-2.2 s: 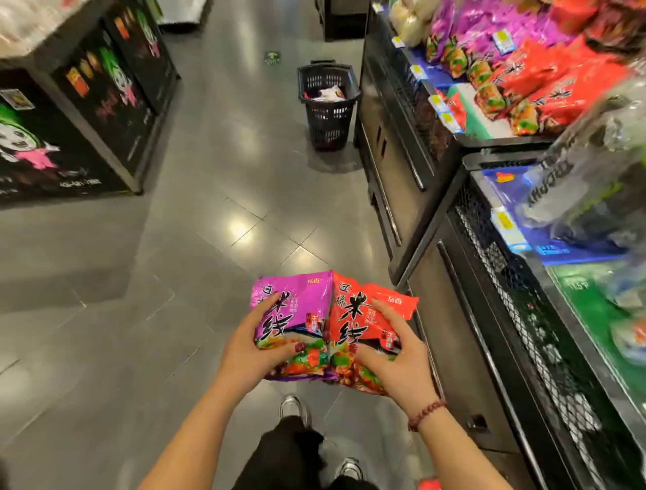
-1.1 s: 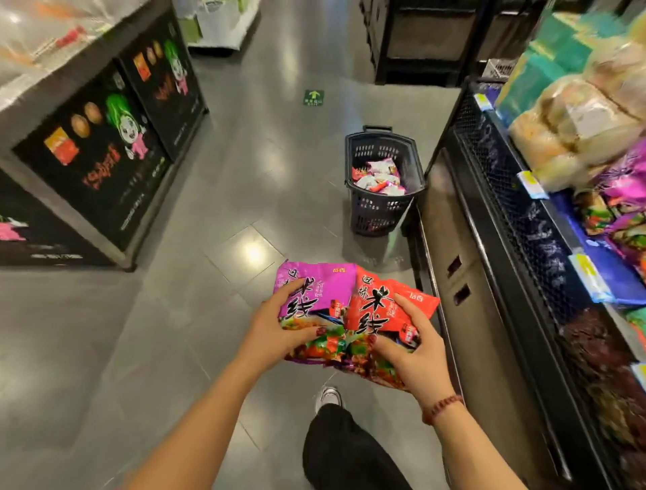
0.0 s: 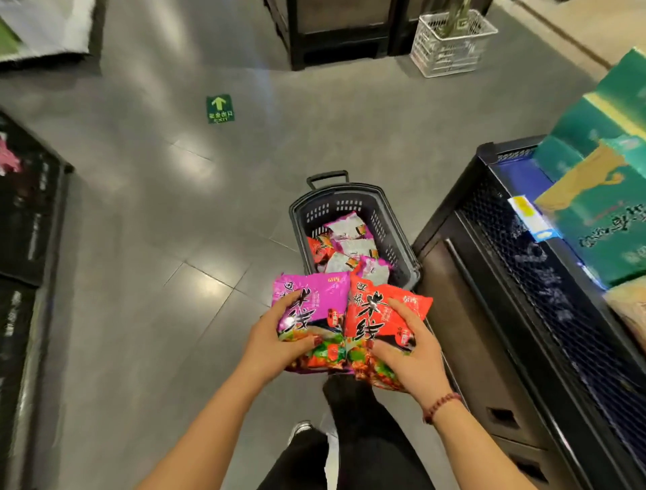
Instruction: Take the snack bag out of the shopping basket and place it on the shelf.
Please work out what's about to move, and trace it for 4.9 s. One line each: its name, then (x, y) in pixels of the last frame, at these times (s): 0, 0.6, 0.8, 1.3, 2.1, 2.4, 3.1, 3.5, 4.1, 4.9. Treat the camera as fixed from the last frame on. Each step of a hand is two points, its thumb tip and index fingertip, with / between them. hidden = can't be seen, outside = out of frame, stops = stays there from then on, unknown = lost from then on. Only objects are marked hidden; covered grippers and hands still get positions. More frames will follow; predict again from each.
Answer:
purple noodle snack bag: (312, 320) (326, 217) (327, 217) (324, 230) (323, 235) (322, 236) (322, 236) (322, 236) hidden hidden
red noodle snack bag: (383, 330) (372, 204) (365, 205) (352, 223) (353, 224) (353, 226) (353, 226) (353, 226) hidden hidden
left hand: (318, 340)/(305, 294) (332, 222)/(318, 198) (336, 218)/(321, 203) (330, 232)/(318, 220) (336, 241)/(331, 228) (335, 226)/(336, 216) (369, 223)/(378, 218) (388, 379)/(415, 367) outside unknown
right hand: (372, 346)/(385, 305) (368, 211)/(370, 183) (364, 211)/(361, 186) (352, 229)/(348, 212) (348, 231)/(350, 216) (356, 226)/(362, 216) (396, 246)/(412, 245) (404, 438)/(437, 453) outside unknown

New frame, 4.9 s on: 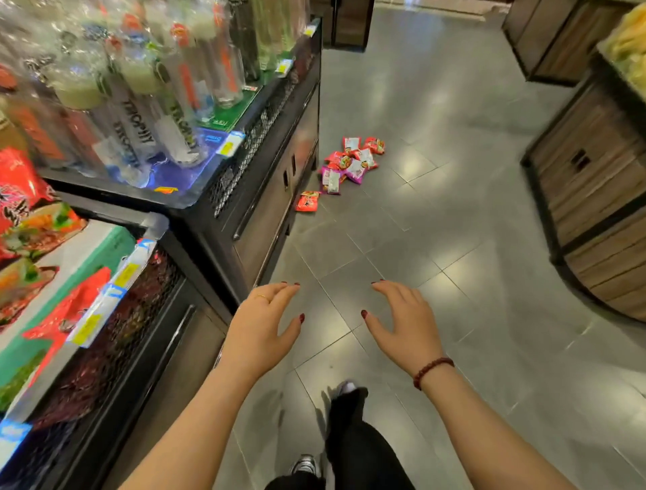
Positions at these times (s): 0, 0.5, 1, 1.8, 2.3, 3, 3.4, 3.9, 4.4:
purple noodle snack bag: (331, 180) (331, 180) (331, 180) (331, 180) (331, 180) (332, 179) (333, 181) (340, 150) (353, 75)
purple noodle snack bag: (354, 171) (354, 171) (354, 171) (354, 171) (354, 171) (354, 169) (354, 170) (362, 145) (377, 77)
left hand: (300, 318)/(295, 286) (348, 175)/(343, 157) (358, 104)/(355, 97) (352, 73)/(345, 76) (344, 122)/(334, 126) (336, 181)/(327, 169) (336, 180)/(327, 173) (343, 147)/(334, 143) (358, 67)/(346, 70)
right hand: (365, 312)/(372, 286) (396, 165)/(400, 155) (396, 98)/(399, 92) (383, 75)/(383, 70) (367, 124)/(367, 122) (350, 167)/(356, 162) (355, 173)/(357, 164) (365, 146)/(363, 134) (383, 76)/(378, 63)

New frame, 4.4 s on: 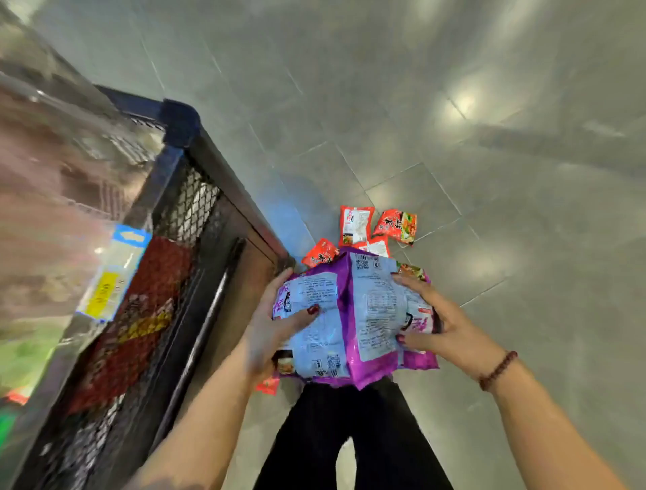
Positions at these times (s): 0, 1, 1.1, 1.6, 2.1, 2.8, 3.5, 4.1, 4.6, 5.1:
purple noodle snack bag: (312, 323) outside outside hidden hidden hidden hidden hidden hidden hidden
purple noodle snack bag: (387, 318) (365, 413) (358, 476) outside hidden hidden hidden hidden hidden hidden
left hand: (322, 321)/(299, 276) outside outside unknown
right hand: (403, 346)/(393, 288) (393, 440)/(323, 399) outside/(309, 487) outside unknown

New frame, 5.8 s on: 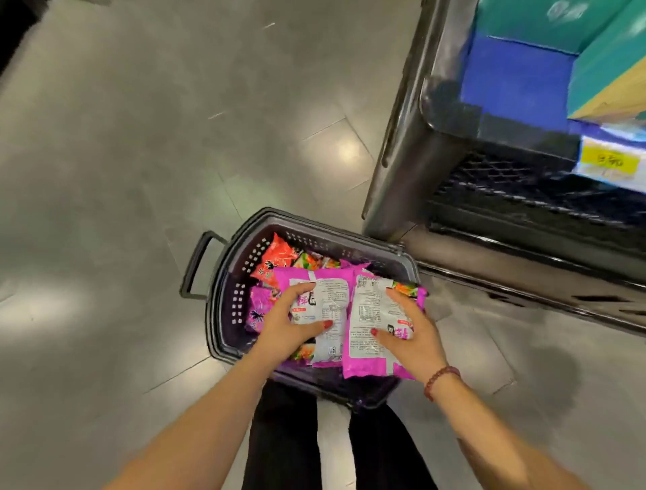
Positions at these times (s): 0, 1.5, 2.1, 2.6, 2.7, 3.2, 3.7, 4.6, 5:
purple noodle snack bag: (314, 314) (323, 277) (338, 283) (338, 283) (338, 283) hidden hidden hidden hidden
purple noodle snack bag: (383, 325) (369, 294) (392, 322) (392, 322) (392, 322) hidden hidden hidden hidden
left hand: (330, 325)/(319, 291) (332, 297)/(340, 272) (417, 399)/(431, 360) outside outside outside unknown
right hand: (373, 334)/(383, 294) (355, 296)/(371, 274) (455, 444)/(491, 429) outside outside outside unknown

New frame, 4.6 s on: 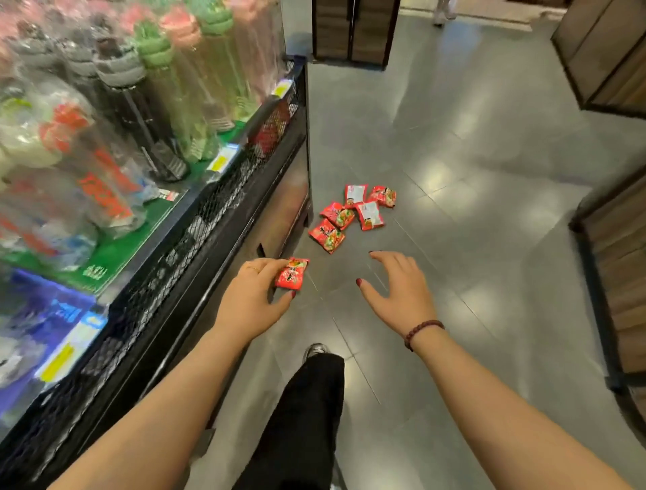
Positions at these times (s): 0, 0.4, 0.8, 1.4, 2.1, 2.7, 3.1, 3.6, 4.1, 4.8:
red noodle snack bag: (292, 274) (292, 274) (292, 274) (292, 274) (302, 274) (303, 270) (304, 270) (320, 256) (324, 232) (360, 456)
red noodle snack bag: (327, 235) (327, 235) (327, 235) (327, 235) (327, 242) (321, 253) (320, 255) (337, 236) (334, 197) (297, 376)
left hand: (290, 294)/(284, 264) (300, 200)/(292, 186) (310, 191)/(297, 185) (318, 259)/(300, 256) (306, 284)/(302, 272) (314, 274)/(297, 267) (312, 276)/(298, 265) (331, 261)/(315, 254) (341, 236)/(311, 229) (373, 422)/(339, 479)
right hand: (360, 279)/(370, 254) (353, 187)/(357, 173) (354, 169)/(352, 161) (340, 225)/(336, 217) (330, 250)/(325, 236) (329, 261)/(317, 249) (328, 264)/(315, 251) (347, 245)/(331, 231) (349, 205)/(320, 190) (327, 354)/(262, 385)

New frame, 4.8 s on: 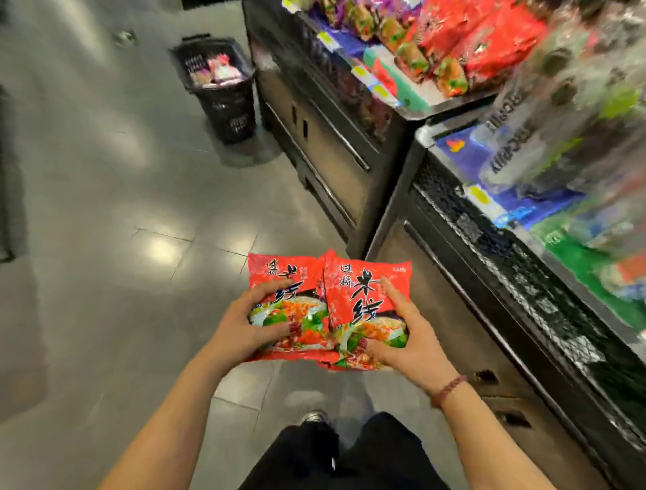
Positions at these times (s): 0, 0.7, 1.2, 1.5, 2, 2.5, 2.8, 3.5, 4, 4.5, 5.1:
red noodle snack bag: (290, 307) (200, 121) (143, 54) (127, 22) outside outside (153, 24) (173, 55) (189, 49) (199, 70) (197, 64)
red noodle snack bag: (367, 311) (256, 114) (193, 48) (173, 16) outside outside (188, 20) (198, 71) (195, 65) stops
left hand: (297, 332)/(293, 284) (214, 138)/(195, 110) (154, 66)/(140, 47) (135, 36)/(126, 17) outside (142, 6)/outside (162, 32)/(154, 23) (180, 64)/(172, 53) (196, 57)/(189, 44) (192, 76)/(183, 66) (189, 69)/(184, 62)
right hand: (364, 348)/(380, 283) (264, 137)/(257, 94) (197, 66)/(195, 32) (175, 32)/(179, 4) outside (178, 0)/outside (187, 28)/(190, 17) (198, 76)/(198, 68) (195, 53)/(198, 45) (201, 76)/(202, 64) (201, 70)/(201, 62)

